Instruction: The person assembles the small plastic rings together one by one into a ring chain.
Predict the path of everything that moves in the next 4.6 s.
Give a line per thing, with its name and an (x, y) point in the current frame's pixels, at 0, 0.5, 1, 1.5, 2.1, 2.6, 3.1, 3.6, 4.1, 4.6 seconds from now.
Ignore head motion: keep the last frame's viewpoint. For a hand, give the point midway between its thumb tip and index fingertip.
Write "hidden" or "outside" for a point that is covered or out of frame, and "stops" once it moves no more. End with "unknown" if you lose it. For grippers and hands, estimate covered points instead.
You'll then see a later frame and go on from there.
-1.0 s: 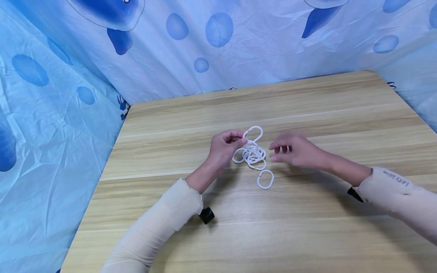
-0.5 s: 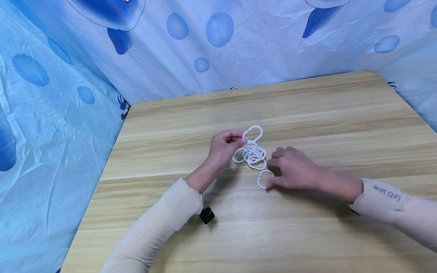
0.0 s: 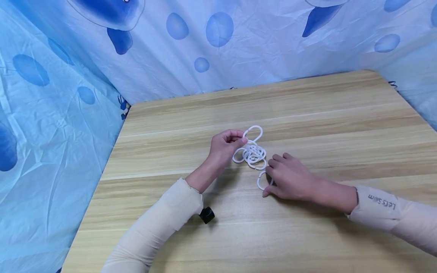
white plastic ring: (265, 180) (262, 180) (262, 179) (271, 143) (263, 134) (261, 137) (257, 137) (256, 136) (252, 130) (233, 129)
left hand: (243, 138) (244, 138) (243, 138) (244, 139) (247, 140) (247, 142) (250, 142) (248, 139) (244, 137) (227, 135)
right hand: (265, 189) (261, 186) (258, 181) (267, 144) (260, 134) (259, 138) (255, 139) (254, 137) (255, 129) (271, 122)

